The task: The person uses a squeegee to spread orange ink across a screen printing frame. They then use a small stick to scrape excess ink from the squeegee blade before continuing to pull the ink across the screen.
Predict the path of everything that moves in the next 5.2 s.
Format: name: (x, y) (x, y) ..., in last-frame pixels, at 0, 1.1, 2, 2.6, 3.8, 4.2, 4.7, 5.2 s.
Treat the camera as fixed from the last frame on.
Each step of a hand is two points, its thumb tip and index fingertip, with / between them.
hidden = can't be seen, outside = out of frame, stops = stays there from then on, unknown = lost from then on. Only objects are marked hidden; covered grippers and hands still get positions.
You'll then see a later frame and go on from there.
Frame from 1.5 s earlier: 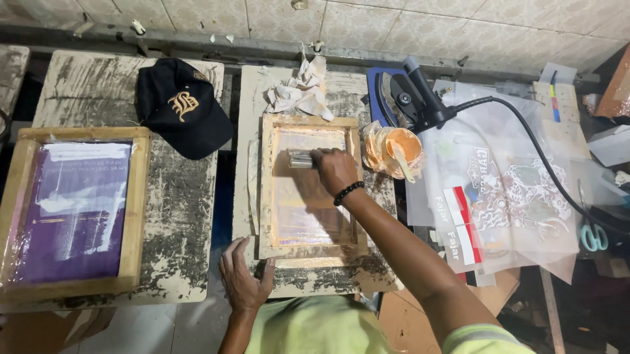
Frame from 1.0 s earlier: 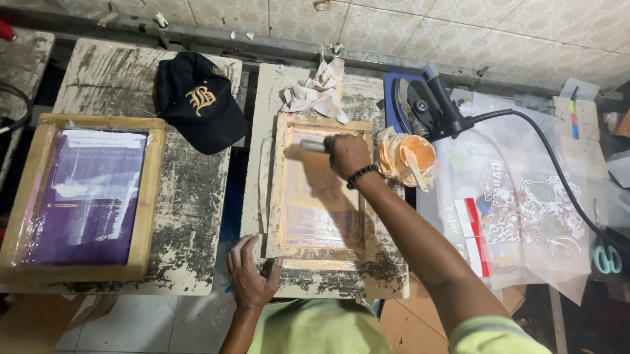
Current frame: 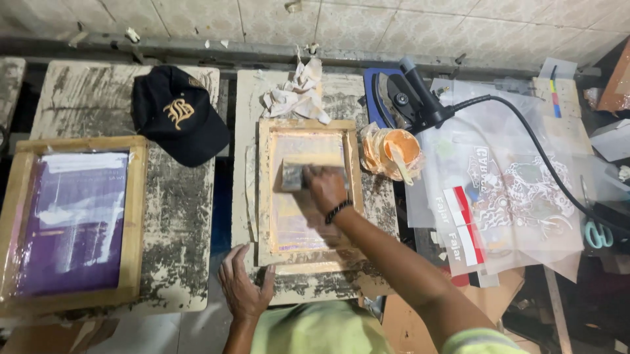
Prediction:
gray squeegee: (311, 177) (315, 201) (303, 168) (311, 172) (316, 201) (310, 210) (310, 199) (308, 151)
right hand: (309, 188)/(305, 168) (322, 191)/(316, 194) (305, 167)/(307, 171) (310, 189)/(307, 168) (325, 203)/(323, 200) (314, 216)/(299, 199) (317, 202)/(293, 182) (315, 157)/(301, 139)

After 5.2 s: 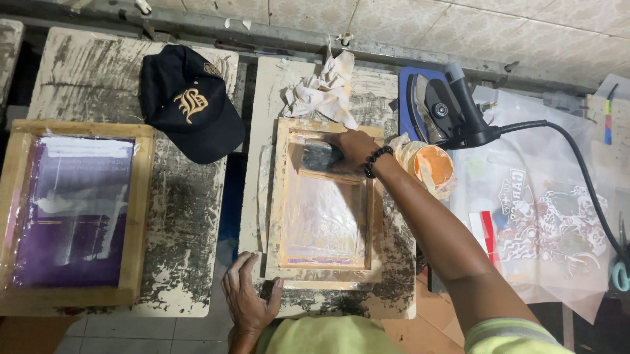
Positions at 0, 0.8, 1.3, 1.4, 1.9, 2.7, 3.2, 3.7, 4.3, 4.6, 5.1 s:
gray squeegee: (328, 159) (354, 203) (349, 222) (345, 229) (321, 222) (328, 216) (319, 211) (319, 211) (319, 215) (317, 227) (304, 242)
small flat ink stick: (427, 177) (427, 177) (427, 177) (427, 177) (427, 177) (455, 194) (390, 260) (385, 260) (383, 248) (374, 237) (363, 223)
left hand: (279, 280)/(257, 255) (274, 286)/(250, 261) (339, 258)/(328, 246) (337, 250)/(316, 243) (308, 216)/(288, 206) (313, 208)/(298, 205) (307, 199)/(294, 196) (305, 199)/(290, 193) (306, 201)/(289, 195) (305, 208)/(285, 198) (292, 222)/(274, 208)
right hand: (335, 167)/(322, 145) (356, 206)/(362, 191) (345, 229)/(346, 233) (339, 231)/(348, 236) (366, 279)/(369, 263) (459, 216)/(456, 203) (434, 270)/(419, 269) (426, 266)/(416, 270) (421, 254)/(411, 256) (411, 241)/(402, 243) (395, 231)/(392, 233)

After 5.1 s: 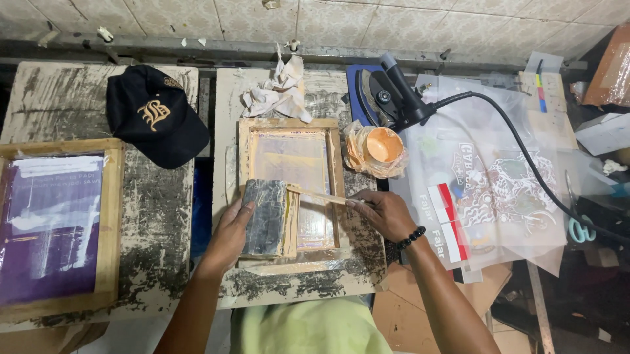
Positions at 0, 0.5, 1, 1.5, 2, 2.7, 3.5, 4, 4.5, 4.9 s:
gray squeegee: (269, 218) (258, 227) (242, 238) (243, 233) (243, 235) (242, 223) (241, 219) (247, 214) (265, 209) (267, 206)
small flat ink stick: (323, 197) (311, 174) (297, 181) (311, 178) (297, 177) (297, 180) (292, 182) (321, 196) (341, 204) (334, 237)
left hand: (252, 197)/(240, 192) (237, 217)/(226, 213) (222, 226)/(214, 221) (222, 222)/(215, 214) (223, 223)/(217, 215) (219, 214)/(212, 207) (221, 209)/(212, 205) (242, 211)/(221, 187) (268, 230)/(251, 218) (271, 227)/(253, 213)
right hand: (351, 198)/(351, 202) (332, 193)/(328, 208) (308, 197)/(307, 206) (313, 207)/(317, 207) (299, 204)/(304, 205) (314, 214)/(315, 206) (315, 217)/(307, 206) (344, 222)/(338, 208) (382, 218)/(371, 219) (379, 236)/(365, 236)

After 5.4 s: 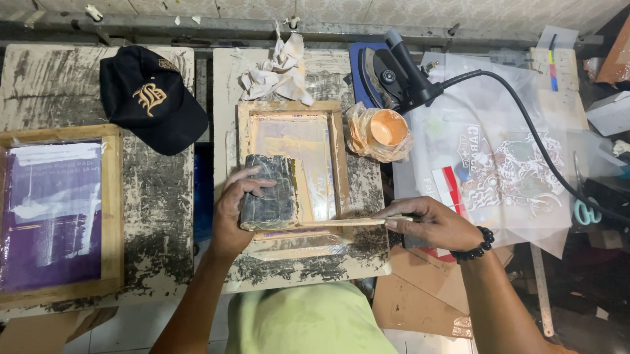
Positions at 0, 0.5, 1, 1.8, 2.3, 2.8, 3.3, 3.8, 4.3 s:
gray squeegee: (273, 193) (270, 193) (267, 196) (255, 210) (248, 207) (235, 218) (226, 218) (227, 218) (250, 203)
small flat ink stick: (341, 222) (338, 222) (333, 223) (322, 194) (316, 170) (312, 169) (308, 163) (313, 171) (402, 148)
left hand: (277, 213)/(260, 201) (280, 217)/(256, 201) (276, 227)/(253, 203) (263, 232)/(246, 222) (254, 226)/(233, 220) (236, 232)/(221, 222) (229, 232)/(208, 226) (232, 228)/(212, 222) (249, 219)/(233, 207)
right hand: (386, 222)/(371, 221) (383, 221)/(368, 220) (378, 222)/(363, 221) (362, 199)/(353, 197) (346, 184)/(344, 184) (325, 194)/(320, 198) (314, 190)/(311, 199) (316, 204)/(324, 202) (403, 182)/(402, 192)

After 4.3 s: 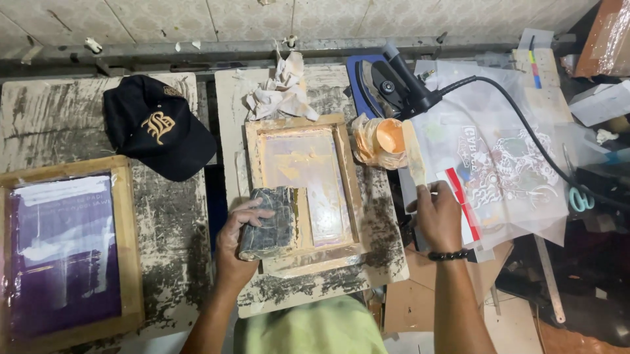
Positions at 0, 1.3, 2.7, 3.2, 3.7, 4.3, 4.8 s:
gray squeegee: (273, 222) (299, 198) (297, 162) (298, 157) stops
small flat ink stick: (414, 155) (401, 154) stops
left hand: (273, 238)/(258, 228) (319, 209)/(298, 210) (250, 267)/(230, 250) unknown
right hand: (417, 187)/(416, 197) (322, 209)/(313, 195) (312, 168)/(305, 160) (309, 161)/(306, 157) (316, 167)/(318, 165) (313, 163)/(309, 162) (317, 167)/(323, 164)

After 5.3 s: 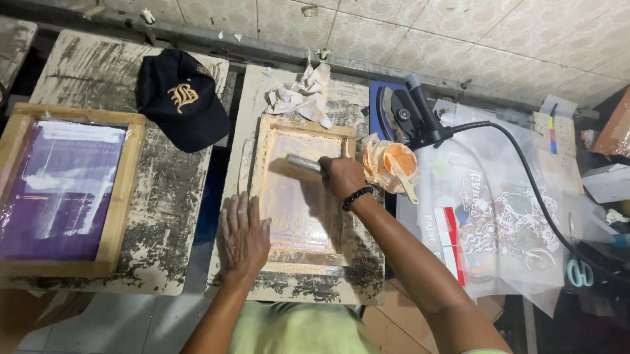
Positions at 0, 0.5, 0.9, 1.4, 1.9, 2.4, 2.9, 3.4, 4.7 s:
gray squeegee: (311, 165) (308, 179) (304, 176) (313, 148) (306, 155) (311, 157) (301, 172) (304, 184) (310, 165)
right hand: (326, 180)/(326, 174) (326, 190)/(325, 184) (316, 188)/(312, 183) (329, 162)/(329, 158) (321, 168)/(316, 160) (322, 173)/(328, 170) (316, 184)/(310, 180) (313, 194)/(306, 184) (326, 180)/(325, 176)

